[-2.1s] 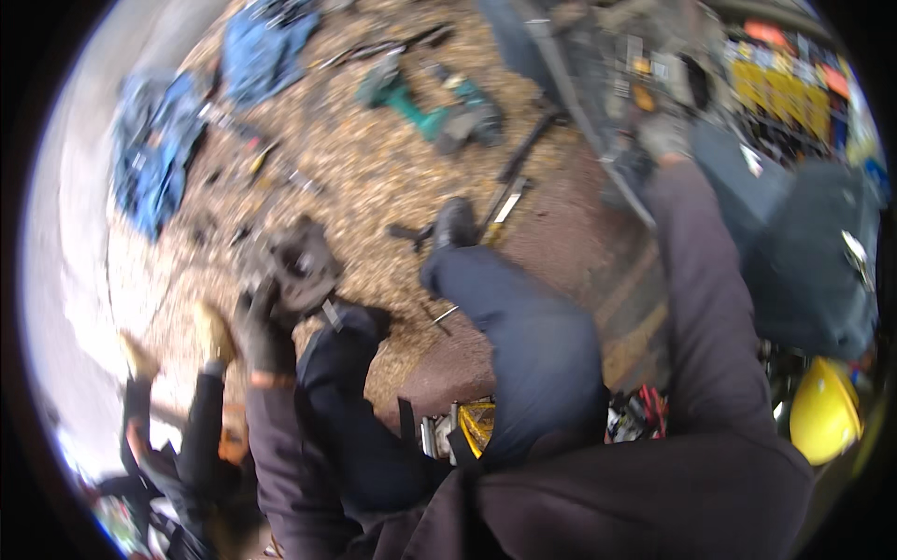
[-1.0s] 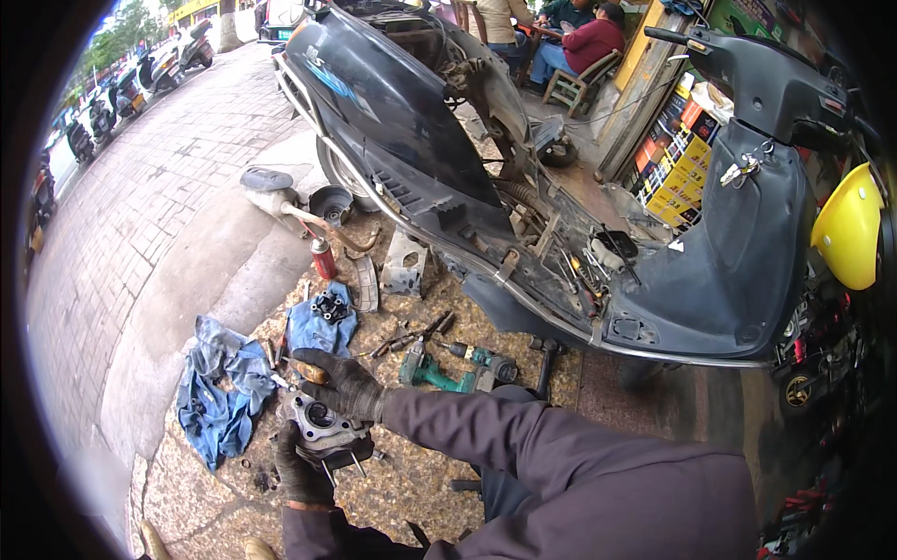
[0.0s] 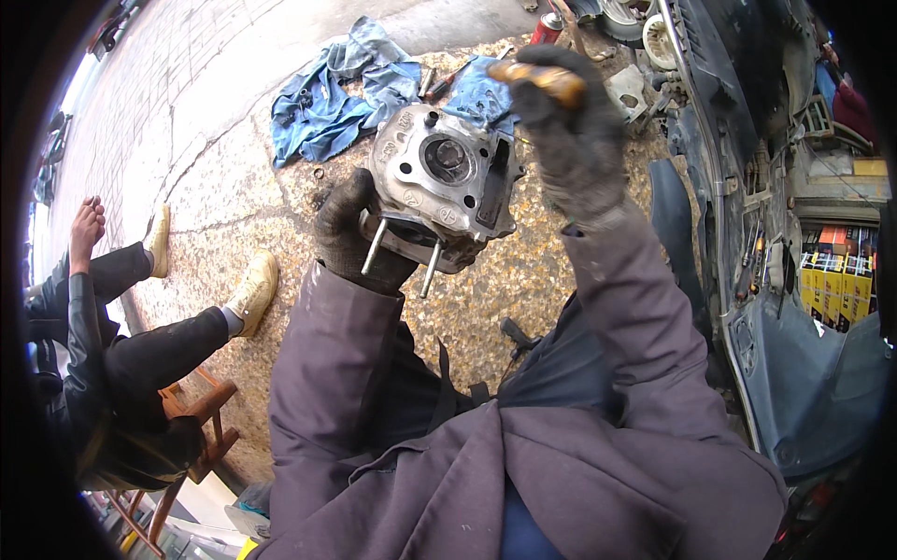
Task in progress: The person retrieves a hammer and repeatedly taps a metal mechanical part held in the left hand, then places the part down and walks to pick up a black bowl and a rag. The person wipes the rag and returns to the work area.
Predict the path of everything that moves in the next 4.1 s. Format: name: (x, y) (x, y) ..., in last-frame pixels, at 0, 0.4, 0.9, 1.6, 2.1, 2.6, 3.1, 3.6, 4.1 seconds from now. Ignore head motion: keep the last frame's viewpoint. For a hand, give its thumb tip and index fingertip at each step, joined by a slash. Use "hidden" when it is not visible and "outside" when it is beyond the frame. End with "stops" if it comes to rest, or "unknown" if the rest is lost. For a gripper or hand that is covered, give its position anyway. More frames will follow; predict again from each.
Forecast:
screwdriver with orange handle: (535, 80) (544, 119) (546, 123) (545, 122) (583, 118) (557, 106) (531, 98) (532, 104) (539, 97)
left hand: (343, 182)/(405, 148) (369, 181)/(433, 144) (371, 177)/(431, 138) (379, 171)/(437, 140) (378, 169)/(437, 142) (380, 164)/(434, 141) (366, 176)/(434, 137) (376, 168)/(440, 136) (367, 161)/(429, 132)
right hand: (510, 87)/(527, 57) (511, 124)/(536, 87) (520, 132)/(529, 91) (548, 149)/(529, 94) (531, 166)/(522, 100) (524, 127)/(526, 65) (497, 119)/(514, 91) (498, 128)/(517, 85) (510, 111)/(521, 79)

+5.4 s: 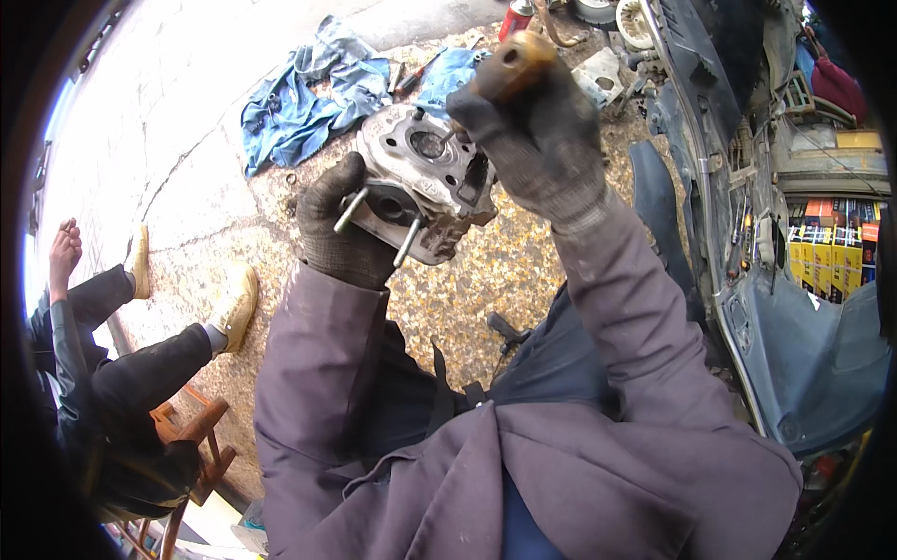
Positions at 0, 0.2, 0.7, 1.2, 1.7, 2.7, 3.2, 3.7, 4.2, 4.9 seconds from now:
screwdriver with orange handle: (502, 78) (505, 74) (515, 73) (557, 72) (521, 74) (526, 61) (510, 64) (465, 88) (521, 66) (533, 58)
right hand: (442, 117)/(478, 59) (441, 127)/(474, 59) (446, 109)/(491, 60) (456, 107)/(502, 65) (446, 125)/(475, 52) (444, 103)/(505, 31) (434, 117)/(478, 51) (426, 133)/(445, 87) (435, 121)/(471, 65) (446, 118)/(469, 73)

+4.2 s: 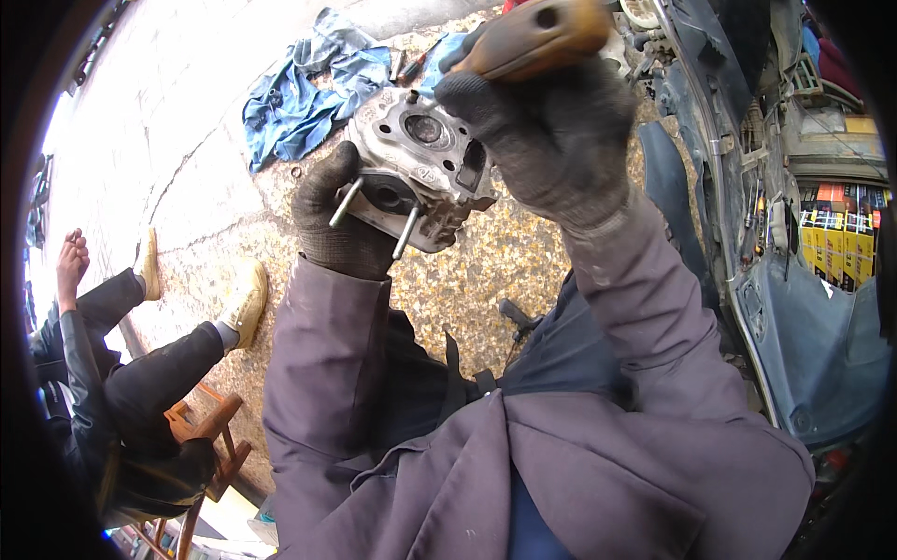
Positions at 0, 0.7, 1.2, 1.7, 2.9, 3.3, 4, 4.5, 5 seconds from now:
screwdriver with orange handle: (519, 45) (531, 36) (516, 52) (548, 27) (515, 39) (563, 37) (540, 47) (488, 53) (481, 51)
right hand: (431, 106)/(466, 45) (442, 102)/(464, 55) (435, 108)/(454, 59) (445, 100)/(474, 43) (446, 91)/(466, 57) (458, 100)/(476, 55) (444, 106)/(455, 63) (437, 96)/(461, 58) (439, 108)/(456, 71)

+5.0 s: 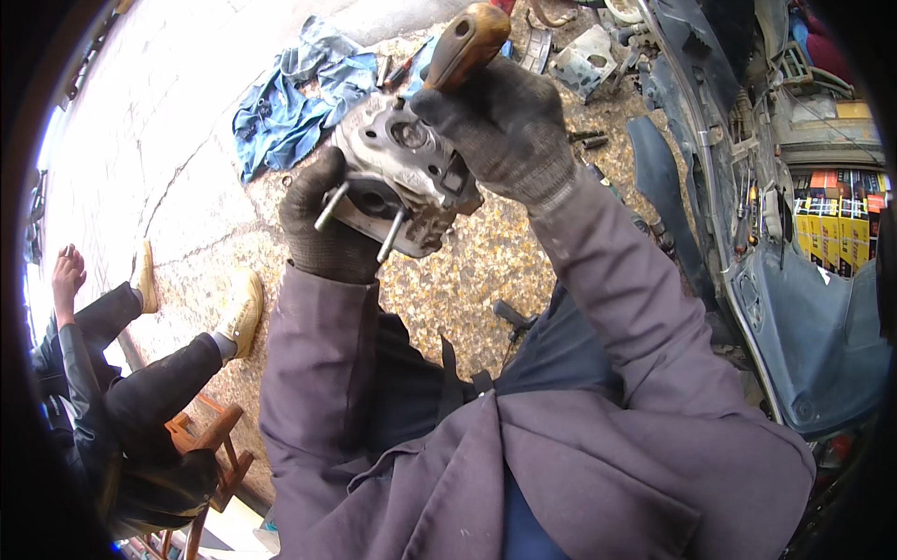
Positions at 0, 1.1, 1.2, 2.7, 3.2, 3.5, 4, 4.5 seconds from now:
screwdriver with orange handle: (457, 53) (494, 42) (449, 56) (485, 48) (541, 56) (489, 50) (466, 58) (466, 62)

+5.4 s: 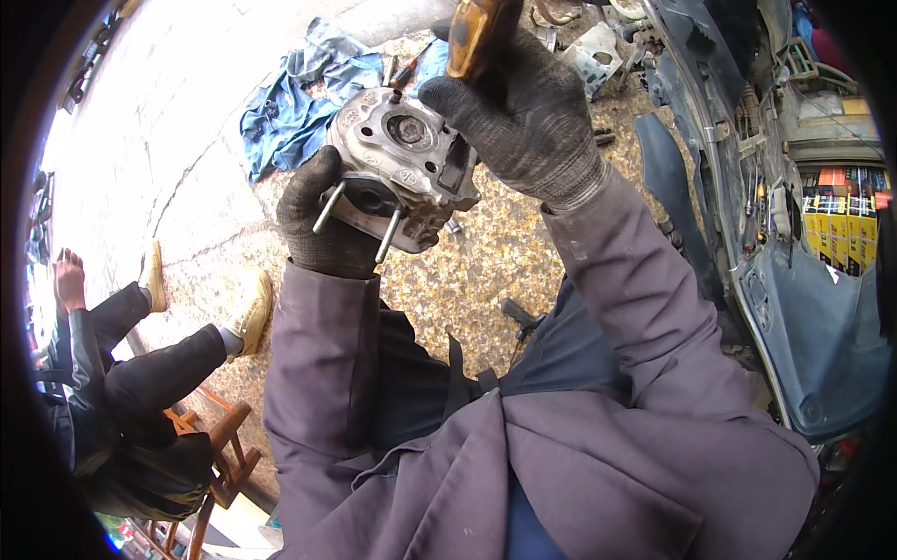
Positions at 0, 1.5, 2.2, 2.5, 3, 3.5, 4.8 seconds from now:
metal cylinder head with two studs: (401, 164) (401, 154) (398, 151) (396, 147) (396, 146) (409, 153) (404, 155)
screwdriver with orange handle: (474, 38) (518, 39) (558, 26) (536, 33) (584, 45) (595, 64) (612, 58)
left hand: (312, 154)/(374, 114) (302, 167)/(366, 115) (343, 198)/(381, 128) (334, 189)/(372, 120) (308, 170)/(384, 108) (328, 165)/(393, 111) (316, 164)/(384, 109)
right hand: (428, 100)/(447, 52) (478, 47)/(469, 47) (555, 28)/(518, 37) (532, 34)/(495, 44) (450, 81)/(468, 45) (463, 96)/(491, 54) (462, 101)/(481, 39)

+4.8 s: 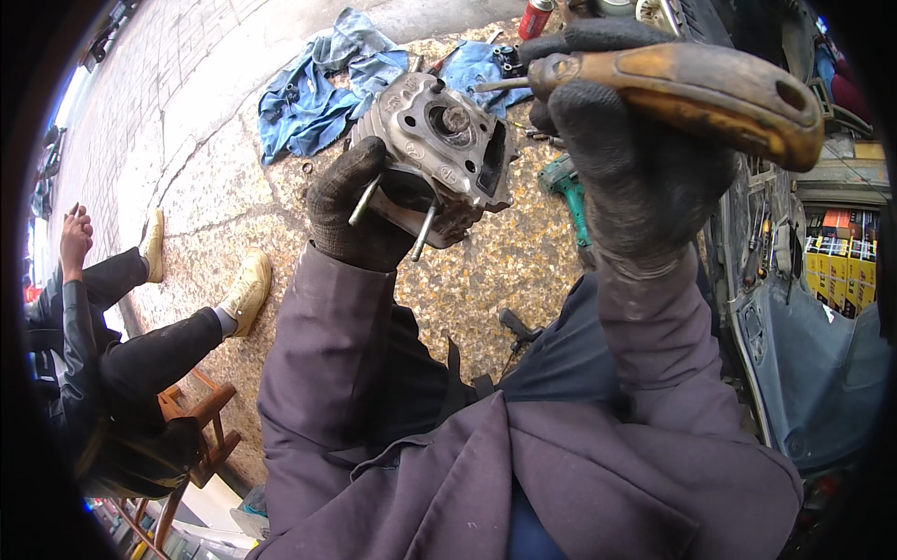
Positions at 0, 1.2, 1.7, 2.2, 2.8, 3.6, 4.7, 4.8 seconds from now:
screwdriver with orange handle: (652, 87) (556, 58) (515, 76) (561, 60) (530, 69) (521, 75) (678, 86) (630, 94)
left hand: (344, 150)/(419, 105) (364, 148)/(426, 120) (362, 140)/(423, 113) (368, 143)/(414, 121) (369, 145)/(410, 128) (370, 148)/(417, 124) (352, 144)/(413, 112) (358, 144)/(415, 114)
right hand: (506, 107)/(530, 50) (481, 105)/(493, 57) (467, 109)/(495, 71) (500, 96)/(519, 70) (479, 101)/(506, 73) (476, 100)/(489, 70) (511, 99)/(522, 76) (493, 98)/(509, 78)

